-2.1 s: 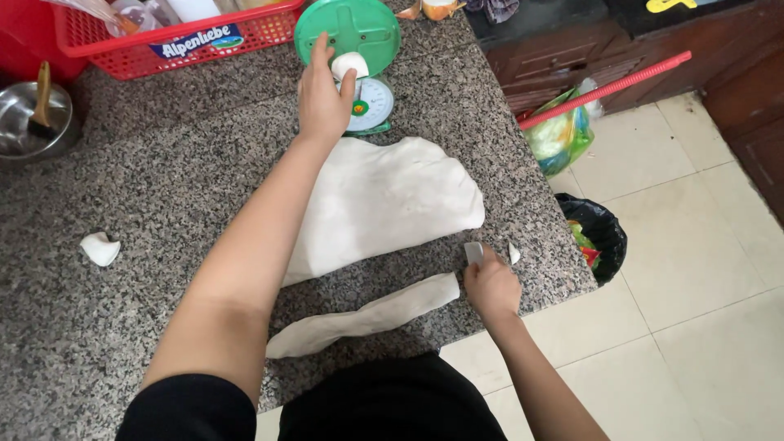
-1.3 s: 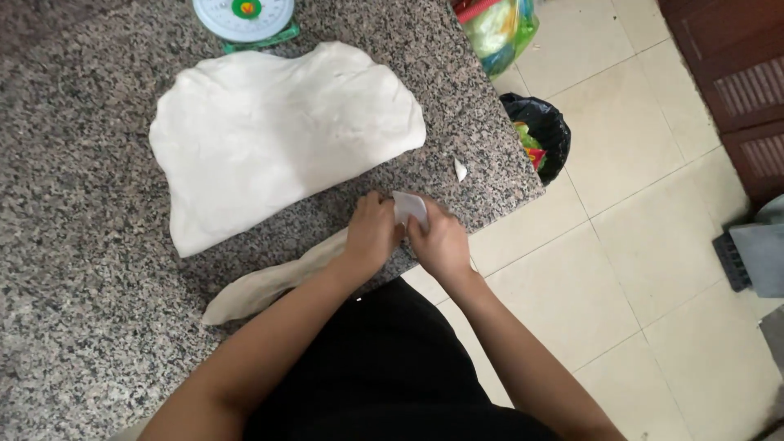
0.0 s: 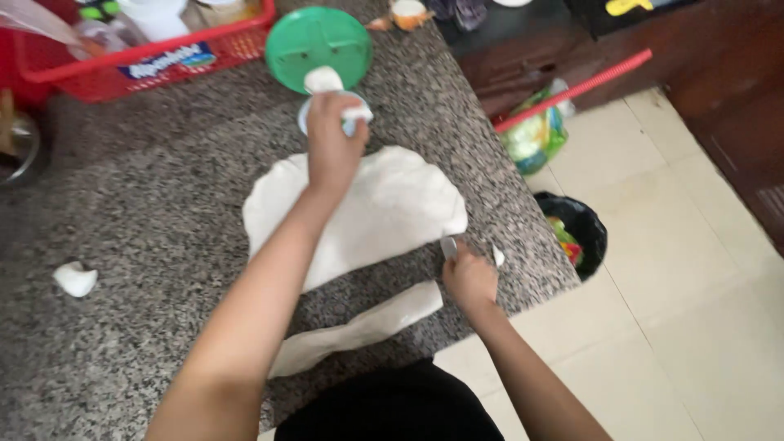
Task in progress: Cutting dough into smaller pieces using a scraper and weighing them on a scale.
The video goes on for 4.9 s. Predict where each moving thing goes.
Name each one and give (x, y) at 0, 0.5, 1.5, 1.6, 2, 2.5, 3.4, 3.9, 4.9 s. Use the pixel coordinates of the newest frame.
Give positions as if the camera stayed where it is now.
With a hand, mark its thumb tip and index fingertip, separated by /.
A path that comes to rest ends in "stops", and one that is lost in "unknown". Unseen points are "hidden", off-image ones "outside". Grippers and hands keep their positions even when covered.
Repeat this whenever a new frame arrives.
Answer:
white plastic dough scraper: (450, 249) (448, 245) (494, 290) (499, 292) (483, 281) (468, 263) (466, 265) (470, 270) (489, 287)
small dough piece: (322, 81) (322, 81) (322, 81) (322, 81) (322, 81) (322, 81) (323, 79) (324, 175) (116, 244)
thin dough sliver: (356, 114) (321, 84) hidden hidden hidden hidden hidden hidden hidden
tiny dough scrap: (497, 256) (497, 256) (483, 242) (481, 252) (413, 135) (318, 65) hidden hidden hidden
left hand: (361, 122)/(356, 104) (327, 90)/(320, 57) (470, 240)/(480, 238) (476, 248)/(482, 247) (405, 150)/(400, 117) (323, 88)/(296, 39) (310, 62)/(303, 61) (350, 185)/(322, 160) (156, 266)/(114, 279)
right hand: (447, 258)/(454, 248) (449, 256)/(459, 236) (491, 291)/(506, 277) (494, 292)/(506, 282) (480, 280)/(493, 272) (467, 263)/(483, 247) (465, 263)/(483, 247) (465, 267)/(496, 248) (483, 282)/(506, 276)

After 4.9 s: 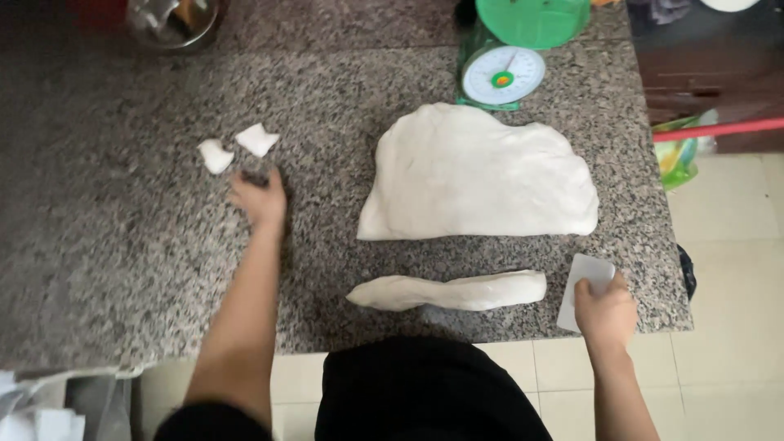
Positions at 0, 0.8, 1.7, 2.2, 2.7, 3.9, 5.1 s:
white plastic dough scraper: (584, 285) (526, 256) (581, 260) (560, 239) (560, 243) (557, 241) (507, 261)
long dough strip: (447, 293) (412, 273) (428, 283) (428, 283) (428, 283) (428, 283) (404, 270)
small dough piece: hidden hidden (527, 262) (526, 263) (530, 41) (521, 34) (328, 129)
left hand: (272, 172)/(237, 172) (507, 284)/(507, 247) (517, 279)/(535, 239) (522, 269)/(533, 231) (524, 65)/(500, 6) (507, 57)/(507, 4) (481, 294)/(482, 253)
right hand: (581, 278)/(606, 280) (526, 264)/(535, 237) (580, 262)/(590, 237) (557, 249)/(569, 229) (557, 252)/(573, 232) (554, 251)/(571, 233) (506, 267)/(513, 244)

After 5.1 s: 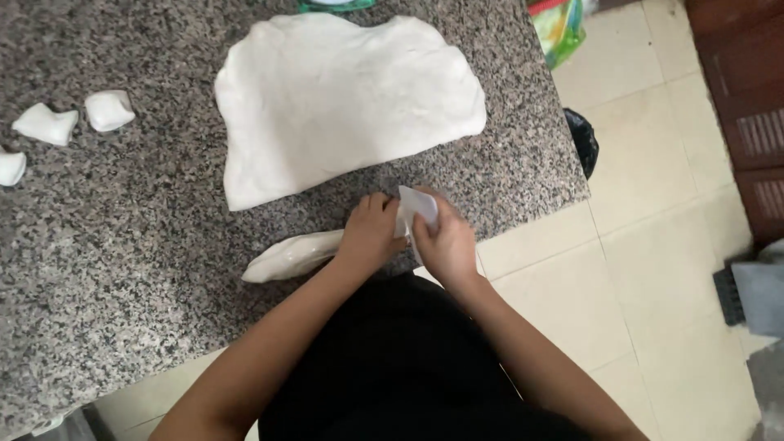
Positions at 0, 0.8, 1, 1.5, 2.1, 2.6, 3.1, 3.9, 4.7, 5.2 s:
white plastic dough scraper: (418, 209) (404, 174) (440, 203) (458, 166) (455, 167) (455, 165) (458, 185) (476, 196) (511, 190) (465, 168)
long dough strip: (312, 249) (320, 241) (320, 241) (409, 235) (409, 235) (409, 235) (409, 235) (358, 248) (416, 196) (390, 188)
small dough piece: hidden hidden (413, 203) (392, 83) outside outside outside stops
left hand: (406, 245)/(397, 203) (407, 234)/(399, 201) (410, 234)/(394, 178) (409, 105)/(390, 39) outside outside (430, 183)/(430, 166) (318, 284)/(307, 247) (353, 243)/(348, 205) (450, 193)/(448, 167)
right hand: (418, 216)/(421, 190) (407, 187)/(408, 162) (437, 211)/(438, 186) (458, 178)/(468, 156) (455, 178)/(466, 157) (455, 178)/(467, 157) (458, 188)/(467, 173) (473, 191)/(486, 172) (510, 186)/(524, 173) (470, 179)/(460, 159)

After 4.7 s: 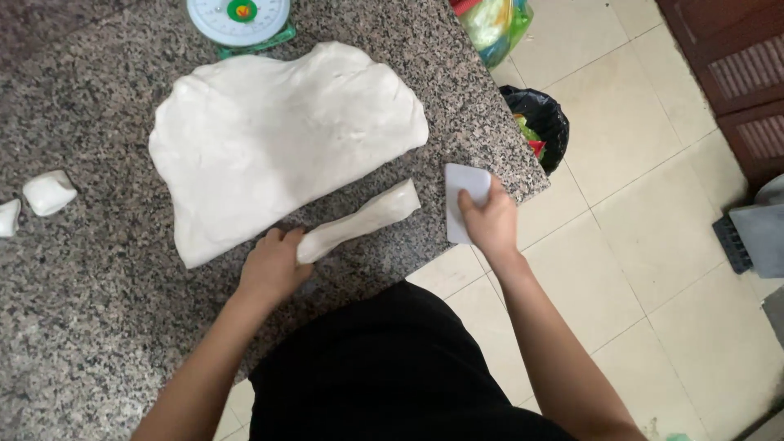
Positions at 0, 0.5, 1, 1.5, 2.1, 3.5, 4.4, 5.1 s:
white plastic dough scraper: (464, 196) (412, 182) (402, 179) (452, 187) (430, 170) (428, 170) (440, 179) (404, 214)
long dough strip: (353, 225) (313, 228) (317, 232) (323, 257) (323, 257) (323, 257) (323, 257) (301, 249)
left hand: (312, 271)/(304, 231) (404, 207)/(398, 182) (400, 211)/(396, 184) (409, 191)/(403, 185) outside outside outside (396, 238)/(382, 194)
right hand: (462, 192)/(475, 177) (418, 192)/(406, 173) (411, 189)/(397, 172) (451, 187)/(460, 170) (428, 183)/(437, 168) (429, 182)/(436, 163) (437, 191)/(448, 173) (404, 213)/(405, 183)

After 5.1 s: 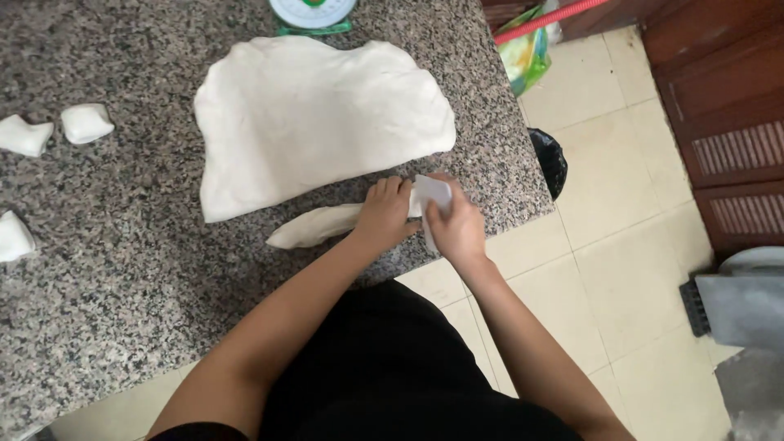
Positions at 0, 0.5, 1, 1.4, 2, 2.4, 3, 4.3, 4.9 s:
white plastic dough scraper: (432, 202) (420, 181) (452, 225) (459, 192) (452, 177) (451, 177) (436, 187) (466, 193) (451, 176)
long dough strip: (333, 220) (335, 223) (333, 219) (371, 229) (371, 229) (371, 229) (333, 218) (391, 215) (391, 215)
small dough piece: hidden hidden (425, 194) (410, 122) outside outside stops
left hand: (418, 228)/(410, 184) (413, 217)/(411, 197) (422, 220)/(417, 170) (415, 144)/(407, 90) outside outside (412, 221)/(404, 194) (427, 205)/(425, 193) outside
right hand: (433, 201)/(438, 173) (418, 187)/(417, 166) (451, 236)/(448, 207) (459, 188)/(461, 165) (452, 189)/(455, 168) (450, 189)/(455, 166) (438, 189)/(438, 163) (461, 193)/(462, 169) (453, 190)/(450, 167)

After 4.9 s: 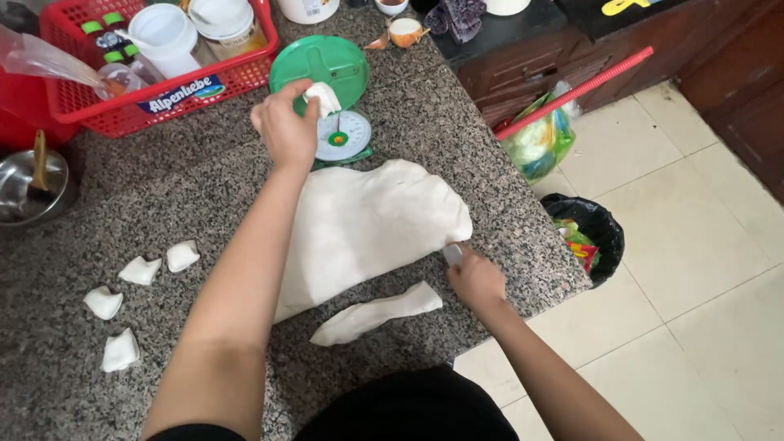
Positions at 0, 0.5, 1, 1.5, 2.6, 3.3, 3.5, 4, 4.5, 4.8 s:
white plastic dough scraper: (452, 255) (452, 255) (450, 252) (451, 259) (448, 245) (447, 248) (446, 247) (450, 254) (456, 262) (444, 274)
small dough piece: (322, 98) (322, 98) (322, 98) (322, 98) (322, 98) (316, 91) (316, 89) (306, 175) (123, 287) (132, 295)
left hand: (316, 101)/(306, 84) (321, 110)/(308, 84) (399, 194)/(396, 179) (438, 257)/(433, 256) (307, 78)/(294, 49) (303, 87)/(308, 76) (295, 69)/(294, 72) (336, 174)/(313, 165) (125, 288)/(114, 301) (276, 285)/(249, 272)
right hand: (455, 268)/(451, 246) (453, 268)/(451, 246) (452, 265)/(453, 245) (449, 265)/(450, 238) (447, 256)/(449, 235) (446, 257)/(448, 236) (444, 257)/(446, 235) (443, 256)/(447, 232) (445, 260)/(454, 239) (441, 275)/(445, 250)

